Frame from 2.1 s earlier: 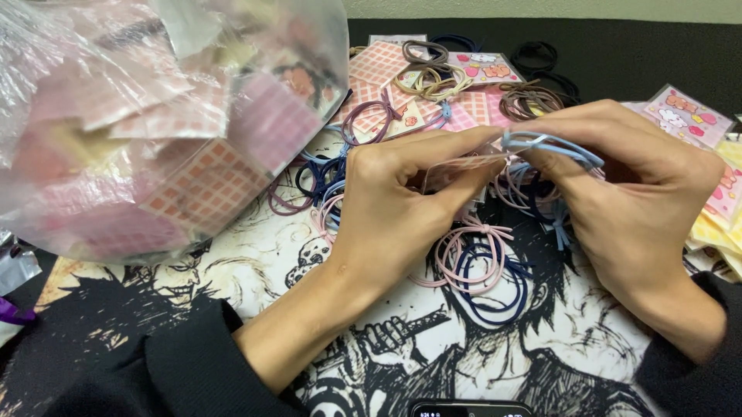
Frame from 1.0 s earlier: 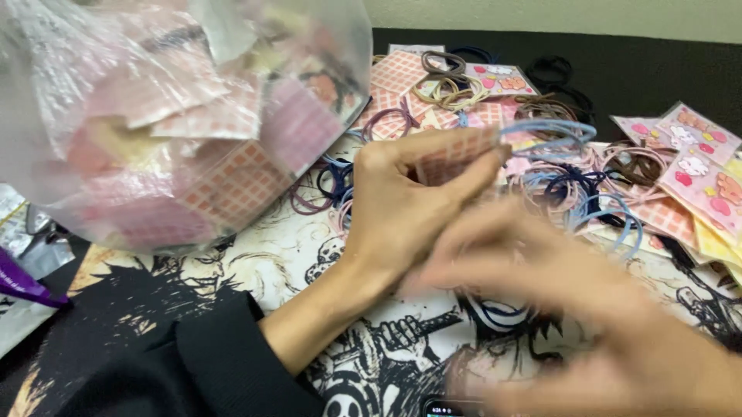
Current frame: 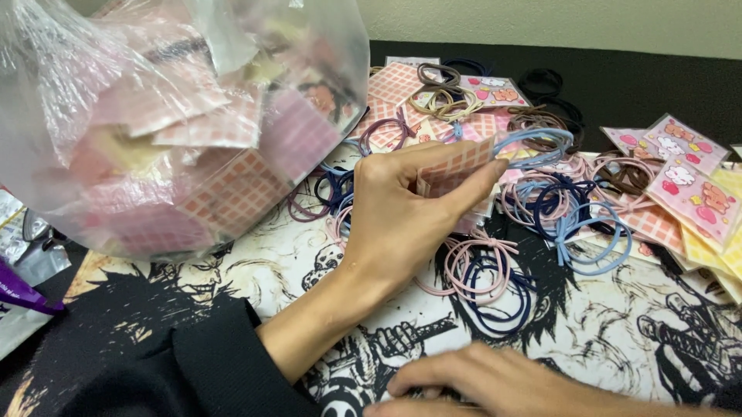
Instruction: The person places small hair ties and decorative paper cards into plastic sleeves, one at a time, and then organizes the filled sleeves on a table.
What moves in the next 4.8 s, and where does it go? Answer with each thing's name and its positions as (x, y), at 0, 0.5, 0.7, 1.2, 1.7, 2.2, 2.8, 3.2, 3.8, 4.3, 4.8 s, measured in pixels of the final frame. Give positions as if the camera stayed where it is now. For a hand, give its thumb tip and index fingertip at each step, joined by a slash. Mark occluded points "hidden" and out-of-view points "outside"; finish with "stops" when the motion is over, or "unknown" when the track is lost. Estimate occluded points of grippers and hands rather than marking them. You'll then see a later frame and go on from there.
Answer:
orange checkered card sleeve: (457, 166) (452, 168) (460, 173) (492, 184) (505, 191) (552, 154) (550, 158) (515, 130) (509, 165) (505, 199) (524, 201)
light blue hair tie: (532, 147) (536, 134) (551, 149) (544, 171) (539, 178) hidden hidden hidden hidden hidden hidden
pink hair tie: (478, 269) (478, 269) (478, 269) (478, 269) (478, 269) (478, 269) (478, 269) (478, 269) (478, 269) (536, 249) (551, 231)
navy hair tie: (499, 303) (499, 303) (499, 303) (499, 303) (499, 303) (499, 303) (499, 303) (519, 298) (544, 291) (561, 286) (571, 267)
left hand: (499, 175)/(491, 149) (491, 169)/(489, 134) (497, 173)/(501, 140) (512, 192)/(522, 154) (513, 211)/(530, 168) (513, 179)/(511, 146) (507, 173)/(510, 144) (483, 145)/(475, 123) (484, 171)/(464, 69) (498, 201)/(500, 173) (516, 205)/(515, 179)

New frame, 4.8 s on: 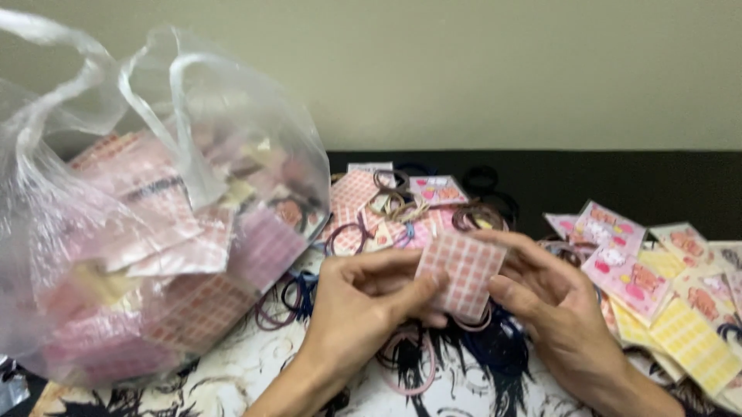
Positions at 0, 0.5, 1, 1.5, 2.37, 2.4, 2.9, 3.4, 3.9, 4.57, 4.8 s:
orange checkered card sleeve: (460, 276) (480, 269) (470, 273) (474, 280) (465, 260) (462, 261) (454, 259) (459, 269) (457, 275) (453, 281) (454, 280)
left hand: (447, 282)/(448, 258) (456, 281)/(457, 262) (447, 268)/(452, 253) (455, 276)/(462, 260) (445, 265)/(440, 229) (451, 270)/(448, 234) (448, 256)/(454, 241) (441, 245)/(456, 245) (440, 244)/(450, 273) (464, 278)/(464, 273) (461, 273)/(466, 268)
right hand: (495, 281)/(475, 239) (508, 256)/(486, 237) (497, 266)/(473, 232) (490, 267)/(479, 243) (498, 247)/(494, 241) (496, 250)/(492, 242) outside (503, 254)/(507, 218) (505, 263)/(492, 252) (495, 258)/(488, 255) (495, 252)/(492, 254)

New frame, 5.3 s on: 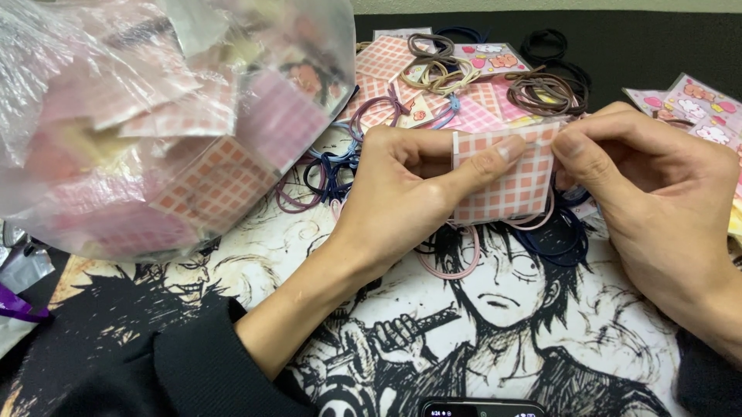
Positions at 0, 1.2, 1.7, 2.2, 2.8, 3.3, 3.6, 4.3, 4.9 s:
orange checkered card sleeve: (503, 174) (509, 176) (512, 169) (519, 161) (599, 65) outside outside hidden hidden
large translucent plastic bag: (168, 116) (168, 116) (168, 116) (168, 116) (168, 116) (285, 72) (271, 81) (177, 120) (177, 120)
left hand: (516, 156)/(521, 150) (526, 163)/(528, 152) (506, 142)/(514, 167) (492, 144)/(506, 152) outside outside unknown
right hand: (561, 136)/(555, 138) (560, 136)/(552, 141) (566, 133)/(558, 145) (569, 142)/(559, 132) (623, 64)/(559, 99) outside outside (476, 257)/(461, 233) (469, 261)/(466, 236)

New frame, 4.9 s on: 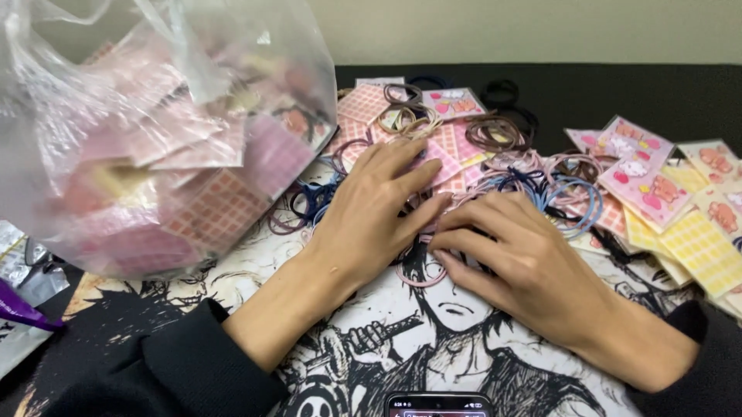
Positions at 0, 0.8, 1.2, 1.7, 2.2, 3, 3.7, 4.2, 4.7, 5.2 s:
pink cartoon card sleeve: (438, 160) (469, 154) (438, 151) (444, 150) (441, 154) (457, 158) (495, 194) (510, 183) (484, 172) (491, 174)
pink hair tie: hidden hidden hidden (453, 275) (441, 254) (503, 197) (556, 199) (557, 198) (562, 180) (562, 184)
left hand: (448, 200)/(442, 165) (458, 171)/(459, 143) (442, 167)/(445, 132) (448, 161)/(441, 145) (451, 165)/(441, 144) (465, 176)/(453, 153) (483, 193)/(451, 125) (501, 201)/(454, 109) (482, 183)/(487, 148) (497, 187)/(502, 175)
right hand: (437, 266)/(434, 243) (492, 244)/(451, 245) (452, 391)/(386, 348) (441, 270)/(429, 236) (459, 253)/(458, 234) (513, 185)/(508, 171) (506, 197)/(507, 173) (516, 192)/(517, 168) (517, 167)/(517, 147) (514, 172)/(512, 159)

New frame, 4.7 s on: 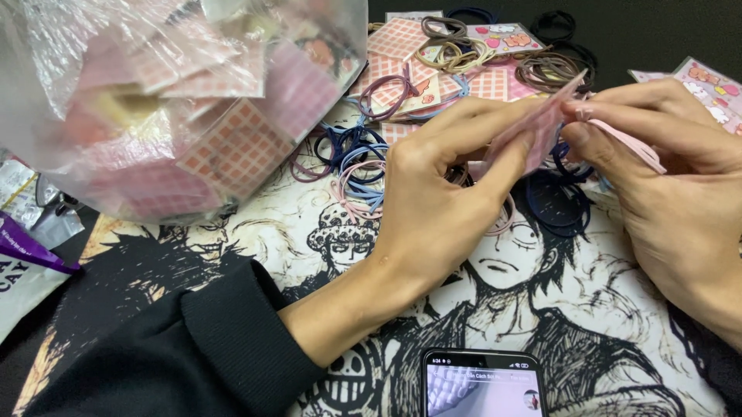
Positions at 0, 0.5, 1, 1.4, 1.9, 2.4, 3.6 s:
pink cartoon card sleeve: (533, 130) (544, 132) (544, 136) (545, 138) (548, 148) (546, 146) (536, 138)
pink hair tie: (626, 141) (626, 146) (623, 148) (626, 149) (627, 143) (641, 135) (634, 150)
left hand: (534, 141)/(546, 97) (557, 146)/(567, 130) (556, 151)/(566, 138) (549, 155)/(559, 137) (549, 158)/(563, 138) (530, 143)/(542, 116) (542, 157)/(543, 101)
right hand: (572, 125)/(575, 100) (568, 131)/(567, 115) (563, 139)/(559, 136) (566, 130)/(558, 149) (576, 123)/(566, 149) (587, 103)/(575, 127) (583, 129)/(575, 126)

